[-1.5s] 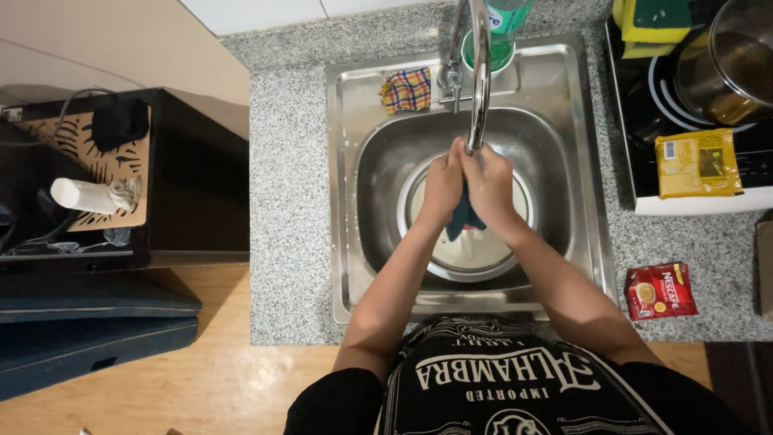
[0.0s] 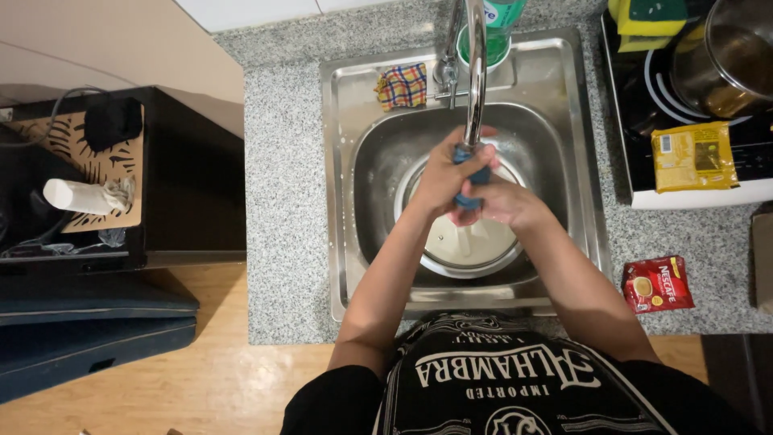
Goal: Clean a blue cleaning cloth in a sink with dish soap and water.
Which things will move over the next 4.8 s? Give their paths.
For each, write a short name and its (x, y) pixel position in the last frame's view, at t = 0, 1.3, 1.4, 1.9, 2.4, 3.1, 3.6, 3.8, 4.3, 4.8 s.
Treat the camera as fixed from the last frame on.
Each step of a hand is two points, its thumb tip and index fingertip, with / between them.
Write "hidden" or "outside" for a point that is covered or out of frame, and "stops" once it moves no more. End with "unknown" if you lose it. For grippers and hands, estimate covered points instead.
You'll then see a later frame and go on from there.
blue cleaning cloth: (471, 178) (477, 165) (477, 161) (469, 157) (473, 184) (467, 187) (468, 156) (482, 173) (469, 176) (461, 184)
left hand: (504, 153)/(497, 133) (464, 133)/(472, 149) (456, 133)/(474, 153) (490, 157)/(464, 127) (464, 131)/(463, 135) (452, 136)/(471, 156) (492, 166)/(470, 141) (497, 171)/(482, 152) (471, 147)/(460, 144) (460, 119)/(473, 139)
right hand: (460, 188)/(455, 191) (462, 143)/(474, 152) (465, 145)/(471, 156) (493, 122)/(481, 137) (455, 156)/(453, 148) (455, 145)/(466, 155) (486, 130)/(487, 129) (488, 133)/(489, 134) (477, 142)/(483, 136) (446, 204)/(458, 196)

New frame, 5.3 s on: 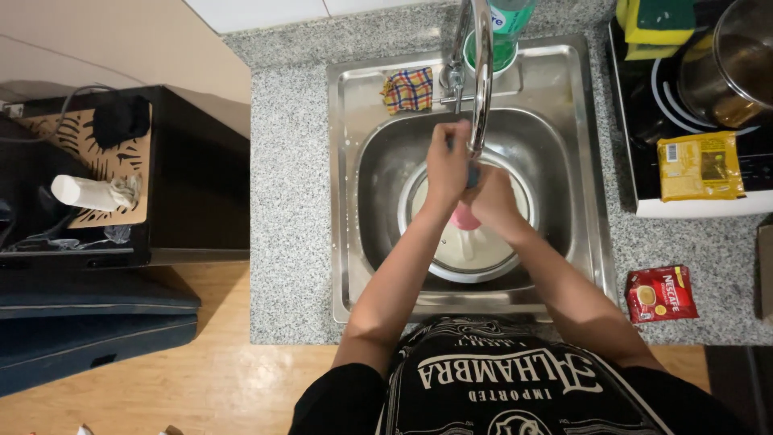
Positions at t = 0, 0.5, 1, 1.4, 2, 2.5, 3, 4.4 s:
blue cleaning cloth: (471, 176) (477, 169) (468, 176) (463, 202) (462, 160) (469, 169) (469, 178) (462, 166)
left hand: (464, 123)/(462, 129) (475, 146)/(478, 134) (474, 150)/(466, 134) (451, 138)/(461, 150) (479, 152)/(465, 124) (449, 136)/(455, 138) (466, 124)/(484, 124) (433, 143)/(451, 150)
right hand: (461, 189)/(463, 180) (478, 163)/(493, 148) (470, 154)/(475, 139) (449, 152)/(461, 163) (485, 132)/(493, 140) (482, 143)/(475, 142) (462, 170)/(457, 158) (445, 154)/(450, 170)

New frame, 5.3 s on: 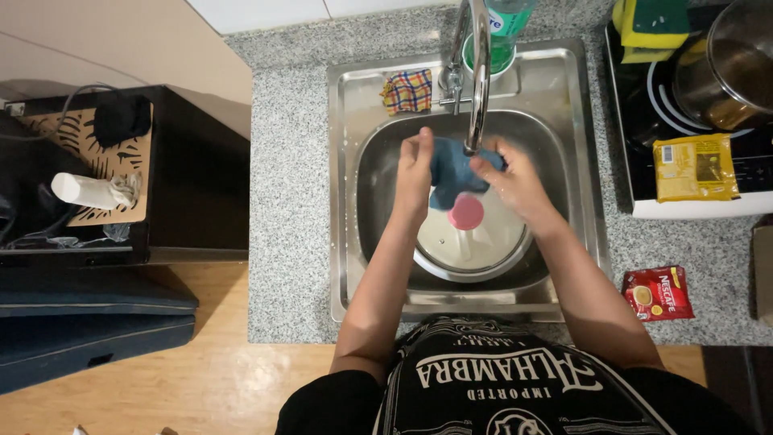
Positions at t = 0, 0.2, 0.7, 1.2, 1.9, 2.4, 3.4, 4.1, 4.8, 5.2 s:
blue cleaning cloth: (457, 170) (469, 178) (467, 177) (466, 180) (466, 189) (471, 173) (467, 177) (469, 196) (469, 190) (470, 199)
left hand: (425, 134)/(432, 142) (466, 160)/(454, 155) (471, 158)/(463, 138) (472, 157)/(466, 150) (471, 133)/(481, 142) (492, 155)/(479, 140) (464, 142)/(464, 138) (478, 162)/(472, 154) (472, 157)/(469, 158) (488, 173)/(491, 177)
right hand: (465, 158)/(474, 155) (480, 148)/(489, 139) (489, 139)/(488, 153) (490, 149)/(492, 141) (449, 212)/(450, 209) (464, 204)/(457, 181) (479, 153)/(475, 153) (447, 91)/(464, 98) (482, 176)/(457, 174) (450, 227)/(452, 232)

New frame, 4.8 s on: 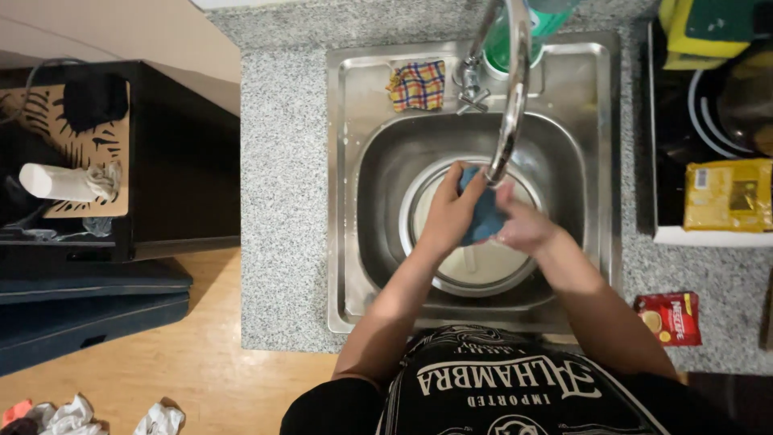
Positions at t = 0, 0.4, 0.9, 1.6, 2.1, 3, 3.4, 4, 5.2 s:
blue cleaning cloth: (482, 208) (482, 217) (476, 214) (468, 209) (484, 217) (498, 248) (485, 223) (490, 273) (458, 227)
left hand: (488, 176)/(483, 175) (507, 199)/(510, 202) (470, 166)/(476, 203) (444, 169)/(466, 182) (448, 193)/(445, 200) (501, 225)/(488, 189) (508, 232)/(482, 237) (525, 282)/(529, 229) (427, 175)/(448, 184)
right hand: (496, 191)/(468, 185) (458, 240)/(460, 246) (449, 238)/(459, 230) (444, 241)/(472, 192) (508, 209)/(525, 208) (522, 197)/(492, 200) (523, 239)/(497, 176) (468, 273)/(460, 238) (447, 234)/(459, 220)

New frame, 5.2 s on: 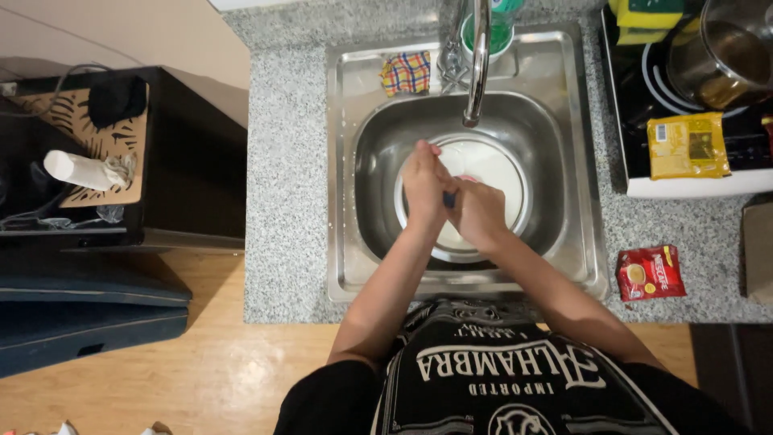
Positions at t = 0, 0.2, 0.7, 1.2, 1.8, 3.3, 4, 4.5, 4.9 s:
blue cleaning cloth: (449, 198) (458, 177) (474, 173) (472, 199) hidden (478, 171) (469, 191) (481, 183) (476, 182)
left hand: (418, 144)/(438, 153) (463, 140)/(448, 131) (465, 142)/(473, 131) (499, 170)/(508, 154) (484, 154)/(490, 176) (479, 186)/(473, 173) (486, 195)/(476, 159) (417, 154)/(419, 145) (396, 154)/(394, 148)
right hand: (440, 209)/(451, 197) (446, 203)/(467, 158) (492, 171)/(490, 162) (459, 190)/(460, 187) (443, 219)/(460, 216) (505, 168)/(511, 165) (498, 179)/(519, 171) (531, 178)/(549, 138) (552, 154)/(569, 151)

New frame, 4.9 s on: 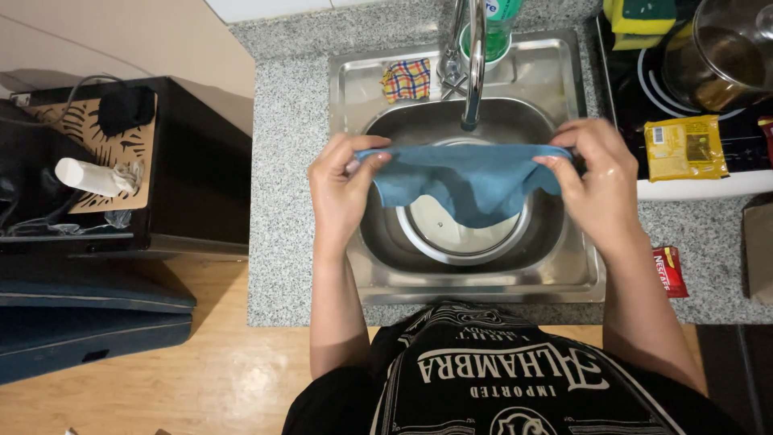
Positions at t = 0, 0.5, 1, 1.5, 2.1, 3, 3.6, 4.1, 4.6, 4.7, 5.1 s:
blue cleaning cloth: (466, 179) (489, 167) (486, 181) (466, 188) (473, 173) (470, 172) (482, 173) (486, 163) (485, 159) (487, 160) (494, 184)
left hand: (388, 153)/(386, 147) (410, 156)/(399, 134) (445, 162)/(450, 160) (466, 159)/(469, 172) (420, 154)/(431, 138) (420, 185)/(405, 157) (392, 186)/(389, 148) (382, 168)/(379, 151) (370, 154)/(360, 156) (374, 152)/(369, 154) (445, 167)/(439, 169)
right hand: (540, 151)/(556, 148) (583, 122)/(586, 129) (546, 137)/(552, 115) (469, 189)/(471, 180) (534, 147)/(559, 114) (546, 166)/(549, 142) (583, 153)/(602, 129) (585, 149)/(606, 117) (606, 131)/(617, 130) (606, 124)/(618, 129) (543, 154)/(555, 150)

